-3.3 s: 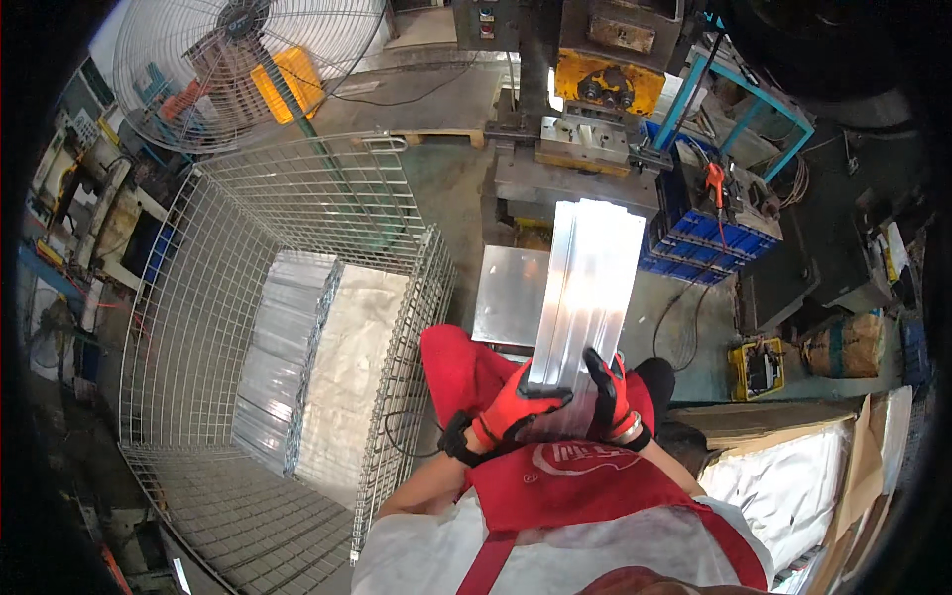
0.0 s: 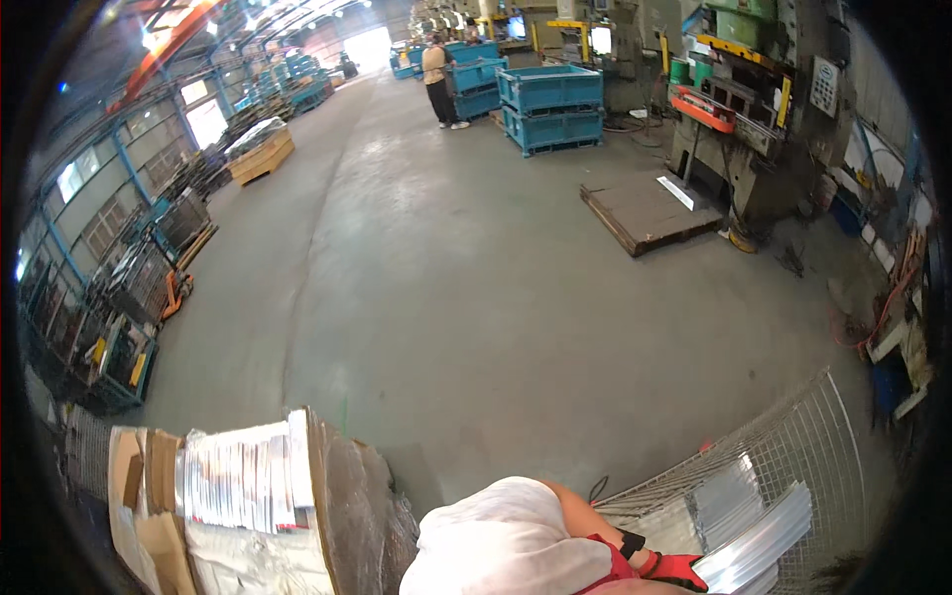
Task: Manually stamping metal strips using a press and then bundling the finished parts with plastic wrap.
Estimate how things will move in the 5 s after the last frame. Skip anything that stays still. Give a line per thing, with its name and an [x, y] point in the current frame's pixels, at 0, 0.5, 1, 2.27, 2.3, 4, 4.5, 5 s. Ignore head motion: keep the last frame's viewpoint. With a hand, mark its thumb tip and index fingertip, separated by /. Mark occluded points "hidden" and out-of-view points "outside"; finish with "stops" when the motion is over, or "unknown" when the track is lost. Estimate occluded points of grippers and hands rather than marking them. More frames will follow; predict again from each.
stack of bare metal strips: [753, 544] [766, 565] outside [727, 549] [727, 549] [718, 539] [727, 532] hidden
left hand: [698, 580]/[702, 587] outside outside [707, 549]/[705, 553] [708, 548]/[705, 552] [699, 529]/[689, 539] [659, 568]/[655, 570] [650, 549]/[643, 554]

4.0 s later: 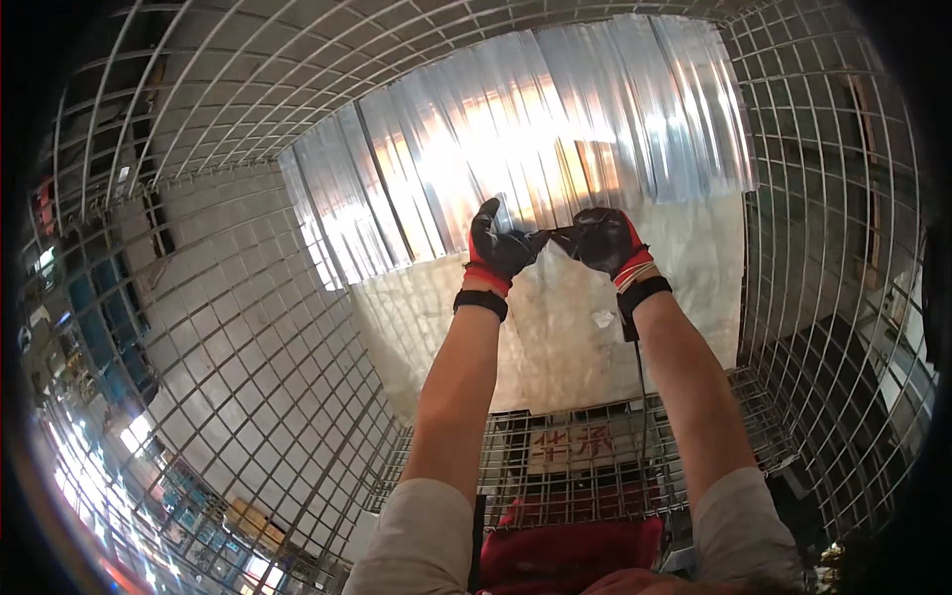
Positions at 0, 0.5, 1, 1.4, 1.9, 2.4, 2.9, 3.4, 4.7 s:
stack of bare metal strips: [535, 161] [525, 132] hidden hidden hidden hidden hidden hidden hidden
left hand: [493, 206]/[520, 209] [550, 329]/[556, 318] [445, 474]/[464, 457] outside [331, 572]/[312, 550] [327, 593]/[277, 581] [350, 592]/outside outside outside/[465, 588]
right hand: [567, 236]/[572, 245] [610, 343]/[600, 347] [590, 363]/[569, 354] [555, 372]/[545, 361] [494, 431]/[495, 420] [494, 523]/[501, 507] [455, 522]/[462, 514] [447, 579]/[445, 568] [400, 576]/[392, 569]

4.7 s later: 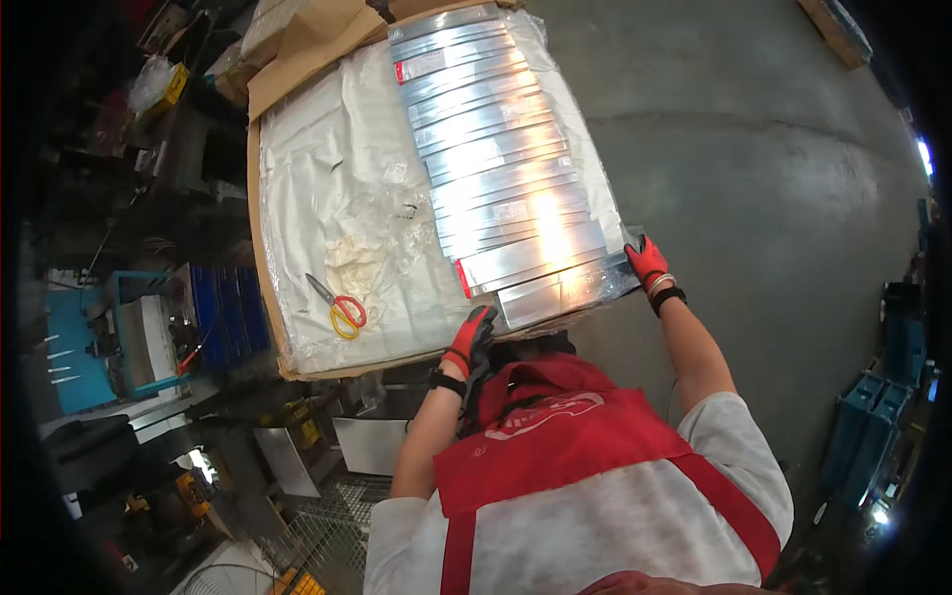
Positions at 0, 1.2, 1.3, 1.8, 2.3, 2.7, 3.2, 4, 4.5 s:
bundle of metal strips with red tape: [535, 257] [517, 258] [504, 253] [485, 232] [479, 252] [450, 255] [408, 311] [304, 392] [248, 377]
scissors with red and yellow handles: [336, 305] [336, 305] [336, 305] [336, 305] [336, 305] [336, 305] [336, 305] [354, 282] [306, 275]
left hand: [484, 312]/[490, 308] [444, 288]/[445, 280] [421, 287]/[421, 274] [489, 252]/[491, 254] [502, 264]/[506, 257] [472, 267]/[481, 257] [414, 336]/[418, 323] [320, 441]/[321, 418] [264, 397]/[270, 365]
right hand: [625, 246]/[641, 236] [586, 227]/[589, 229] [594, 227]/[592, 221] [542, 254]/[544, 225] [537, 265]/[543, 246] [501, 256]/[500, 239] [457, 290]/[449, 286] [369, 295]/[371, 287] [339, 267]/[332, 257]

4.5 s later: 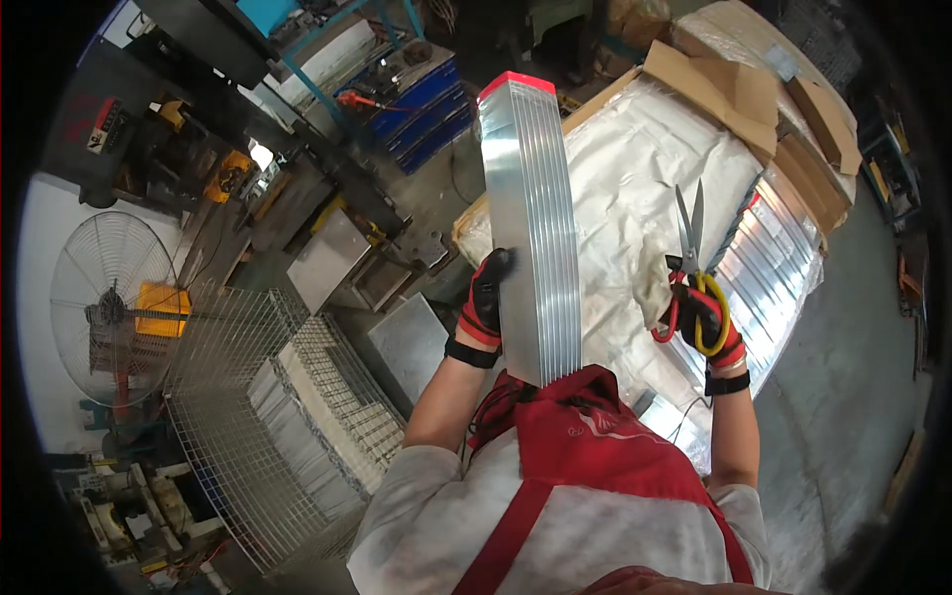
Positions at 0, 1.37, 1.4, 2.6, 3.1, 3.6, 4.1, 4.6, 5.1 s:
bundle of metal strips with red tape: [531, 231] [601, 258] [601, 258] [557, 222] [574, 235] [581, 235] [605, 263] [603, 271] [597, 268]
scissors with red and yellow handles: [692, 272] [663, 294] [665, 293] [658, 395] [651, 402] [651, 400] [695, 369] [667, 349] [653, 347]
left hand: [505, 255]/[538, 243] [552, 216]/[610, 211] [547, 219]/[605, 212] [497, 215]/[542, 184] [521, 227]/[565, 204] [524, 230]/[576, 210] [552, 253]/[603, 236] [557, 268]/[626, 278] [547, 271]/[630, 283]
right hand: [684, 285]/[672, 265] [643, 342]/[657, 282] [647, 335]/[660, 280] [654, 436]/[645, 393] [637, 433]/[637, 398] [635, 430]/[633, 394] [676, 404]/[667, 358] [657, 387]/[645, 347] [637, 382]/[628, 345]

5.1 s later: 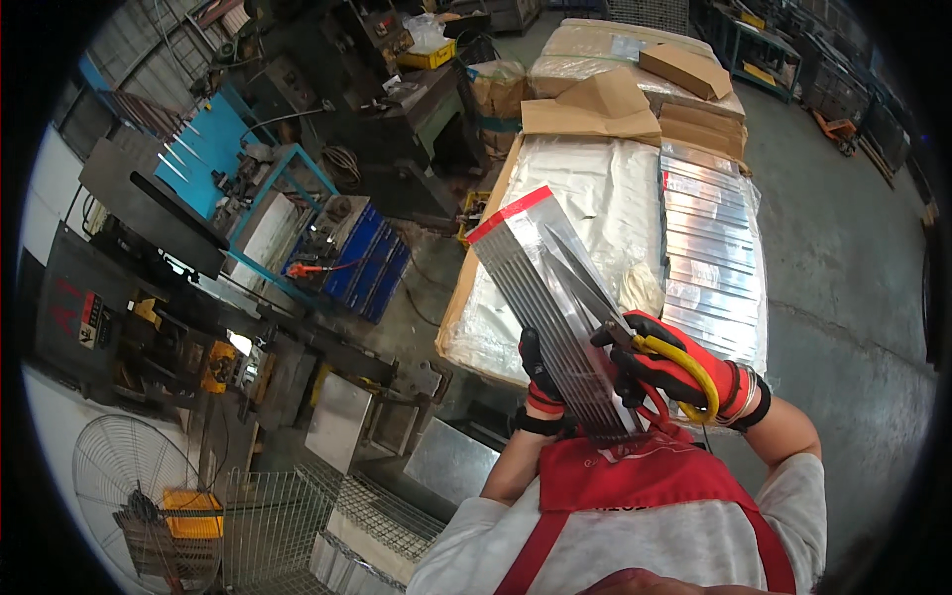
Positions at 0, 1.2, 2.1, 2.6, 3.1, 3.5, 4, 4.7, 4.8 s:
bundle of metal strips with red tape: [558, 309] [561, 313] [567, 321] [570, 312] [552, 298] [596, 320] [594, 334] [516, 222] [508, 232]
scissors with red and yellow handles: [625, 332] [600, 321] [611, 337] [622, 337] [623, 342] [673, 228] [686, 258] [723, 219] [722, 233]
left hand: [521, 334]/[590, 305] [523, 336]/[593, 314] [539, 346]/[576, 324] [550, 350]/[580, 331] [520, 309]/[550, 289] [558, 291]/[599, 291] [564, 294]/[583, 286] [468, 248]/[486, 218] [455, 248]/[470, 221]
right hand: [629, 364]/[608, 345] [605, 365]/[594, 340] [611, 379]/[601, 346] [620, 372]/[609, 340] [640, 379]/[623, 340] [675, 239]/[655, 232] [686, 255]/[666, 243] [725, 237]/[690, 210] [720, 245]/[688, 222]

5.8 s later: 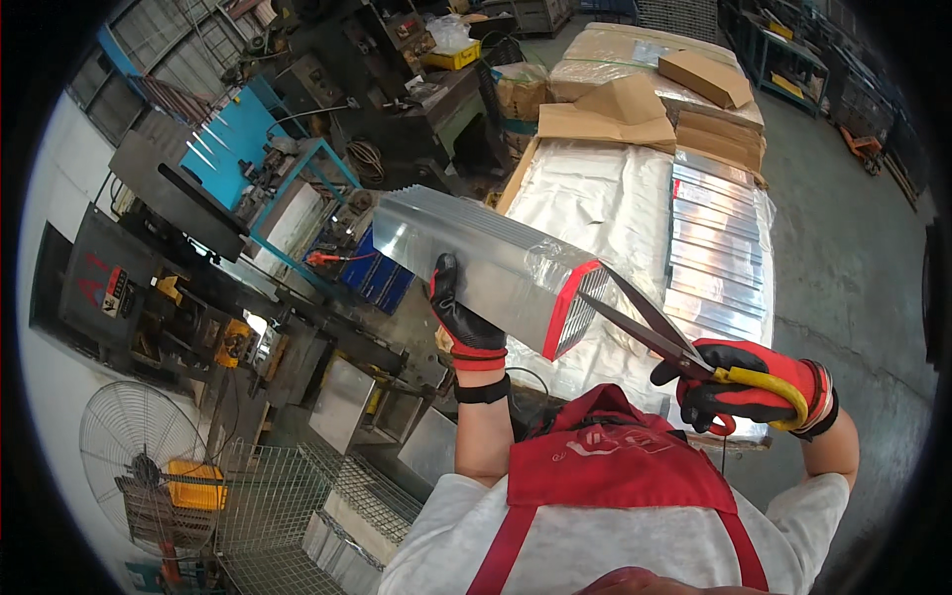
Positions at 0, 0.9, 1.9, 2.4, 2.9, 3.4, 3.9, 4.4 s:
bundle of metal strips with red tape: [488, 268] [486, 276] [493, 274] [496, 277] [498, 275] [497, 273] [511, 277] [488, 283]
scissors with red and yellow handles: [690, 358] [678, 386] [673, 395] [670, 399] [666, 397] [656, 398] [649, 416] [682, 373]
left hand: [444, 264]/[458, 237] [463, 289]/[473, 276] [481, 297]/[487, 285] [485, 304]/[492, 293] [491, 307]/[498, 295] [487, 307]/[499, 295] [496, 306]/[506, 295] [463, 298]/[470, 287]
right hand: [705, 404]/[674, 378] [675, 429]/[676, 406] [675, 432]/[669, 411] [674, 437]/[669, 409] [667, 432]/[667, 411] [654, 435]/[656, 409] [660, 456]/[649, 434] [674, 381]/[683, 358]

